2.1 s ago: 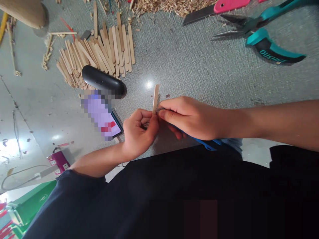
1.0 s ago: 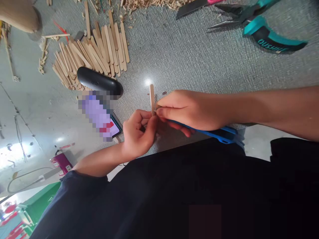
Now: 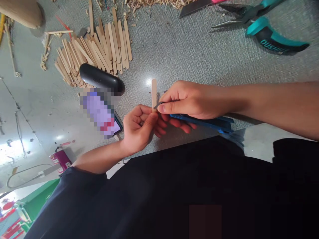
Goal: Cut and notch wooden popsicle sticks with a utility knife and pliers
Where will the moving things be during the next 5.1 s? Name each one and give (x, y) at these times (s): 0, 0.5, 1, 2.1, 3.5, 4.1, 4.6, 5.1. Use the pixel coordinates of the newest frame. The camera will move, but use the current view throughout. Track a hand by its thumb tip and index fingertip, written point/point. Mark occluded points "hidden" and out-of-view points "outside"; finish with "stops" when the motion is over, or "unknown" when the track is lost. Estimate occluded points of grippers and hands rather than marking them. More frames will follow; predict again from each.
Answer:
blue utility knife: (195, 120) (193, 120) (194, 120) (193, 122) (191, 125) (193, 129) (198, 136) (200, 130)
left hand: (164, 110)/(153, 118) (166, 108)/(154, 117) (164, 106)/(155, 115) (164, 105)/(153, 116) (162, 105)/(149, 116) (164, 107)/(151, 117) (160, 115)/(155, 121) (167, 116)/(153, 122)
right hand: (146, 115)/(167, 126) (153, 114)/(166, 128) (153, 113)/(168, 126) (153, 111)/(164, 122) (152, 110)/(168, 122) (152, 110)/(168, 120) (155, 113)/(170, 123) (152, 116)/(174, 125)

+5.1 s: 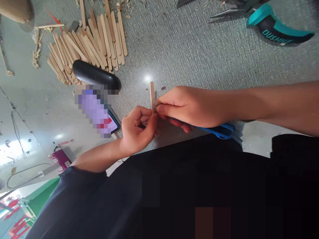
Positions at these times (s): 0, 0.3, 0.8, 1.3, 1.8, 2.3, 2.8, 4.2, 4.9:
wooden popsicle stick: (153, 99) (152, 97) (152, 95) (152, 94) (155, 97) (154, 94) (152, 92) (155, 93) (152, 94)
blue utility knife: (197, 127) (196, 123) (194, 119) (193, 120) (199, 131) (193, 121) (190, 121) (194, 116) (192, 123)
left hand: (164, 113)/(151, 120) (162, 110)/(150, 118) (160, 108)/(150, 115) (162, 106)/(149, 114) (167, 109)/(154, 117) (163, 105)/(150, 115) (160, 103)/(148, 113) (163, 105)/(150, 115) (160, 105)/(146, 114)
right hand: (149, 114)/(171, 122) (151, 113)/(171, 124) (146, 114)/(168, 122) (151, 109)/(165, 120) (155, 111)/(167, 121) (150, 114)/(167, 126) (148, 109)/(161, 119) (144, 103)/(161, 115) (147, 111)/(164, 121)

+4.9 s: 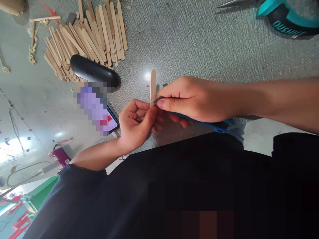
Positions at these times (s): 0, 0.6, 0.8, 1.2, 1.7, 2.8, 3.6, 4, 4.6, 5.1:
wooden popsicle stick: (153, 90) (153, 91) (154, 93) (155, 98) (155, 98) (155, 93) (154, 92) (154, 94) (155, 97) (152, 94)
blue utility knife: (194, 121) (197, 125) (200, 129) (203, 134) (205, 126) (199, 123) (198, 124) (198, 126) (200, 131) (199, 121)
left hand: (162, 102)/(146, 112) (162, 103)/(150, 113) (162, 106)/(152, 115) (164, 113)/(154, 120) (166, 111)/(151, 120) (165, 106)/(150, 115) (163, 104)/(148, 112) (162, 105)/(150, 111) (166, 112)/(155, 114) (159, 107)/(149, 112)
right hand: (148, 109)/(165, 119) (151, 107)/(165, 118) (155, 108)/(166, 119) (157, 112)/(172, 123) (153, 116)/(174, 125) (150, 109)/(169, 124) (153, 106)/(165, 119) (149, 107)/(164, 117) (156, 109)/(171, 120) (143, 110)/(166, 120)

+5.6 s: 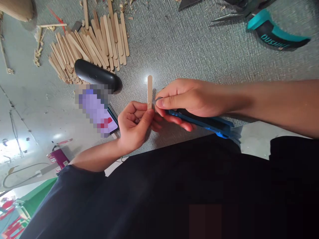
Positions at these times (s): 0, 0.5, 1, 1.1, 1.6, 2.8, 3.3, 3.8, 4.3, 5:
blue utility knife: (194, 120) (193, 120) (193, 123) (192, 124) (194, 128) (198, 125) (193, 123) (191, 123) (193, 127) (194, 127)
left hand: (160, 106)/(147, 112) (163, 107)/(151, 115) (161, 105)/(150, 112) (161, 105)/(149, 112) (165, 107)/(149, 115) (165, 111)/(151, 121) (162, 108)/(150, 118) (161, 107)/(147, 115) (161, 107)/(147, 115) (165, 112)/(149, 119)
right hand: (145, 108)/(163, 118) (144, 102)/(163, 115) (149, 110)/(163, 118) (150, 110)/(164, 118) (153, 110)/(166, 118) (154, 114)/(171, 121) (149, 110)/(167, 122) (150, 112)/(169, 122) (149, 110)/(164, 120) (149, 114)/(164, 126)

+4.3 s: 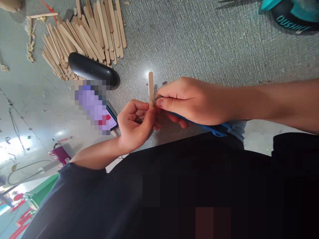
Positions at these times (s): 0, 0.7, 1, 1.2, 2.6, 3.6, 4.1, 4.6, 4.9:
left hand: (160, 103)/(147, 111) (165, 108)/(148, 116) (163, 106)/(148, 115) (162, 104)/(148, 112) (161, 103)/(147, 111) (158, 101)/(146, 109) (164, 105)/(149, 113) (162, 107)/(146, 111) (158, 104)/(146, 109)

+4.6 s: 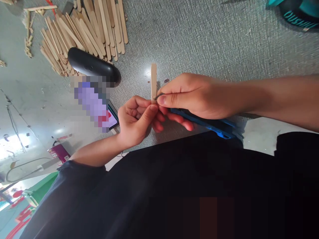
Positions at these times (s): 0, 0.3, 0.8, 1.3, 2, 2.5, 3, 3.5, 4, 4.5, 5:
blue utility knife: (195, 119) (193, 117) (194, 120) (200, 124) (198, 121) (201, 123) (201, 121) (197, 118) (201, 124) (201, 116) (198, 114)
left hand: (164, 104)/(147, 109) (159, 101)/(147, 107) (161, 101)/(145, 108) (162, 102)/(150, 110) (161, 100)/(148, 109) (162, 100)/(149, 108) (166, 101)/(150, 111) (161, 97)/(149, 106) (165, 97)/(152, 109) (164, 96)/(152, 108) (161, 94)/(147, 104)
right hand: (146, 106)/(164, 120) (148, 102)/(166, 118) (148, 104)/(169, 114) (151, 105)/(170, 113) (150, 103)/(164, 117) (151, 106)/(169, 113) (148, 106)/(166, 117) (150, 100)/(164, 113) (153, 105)/(167, 115) (148, 102)/(164, 116) (154, 99)/(172, 113)

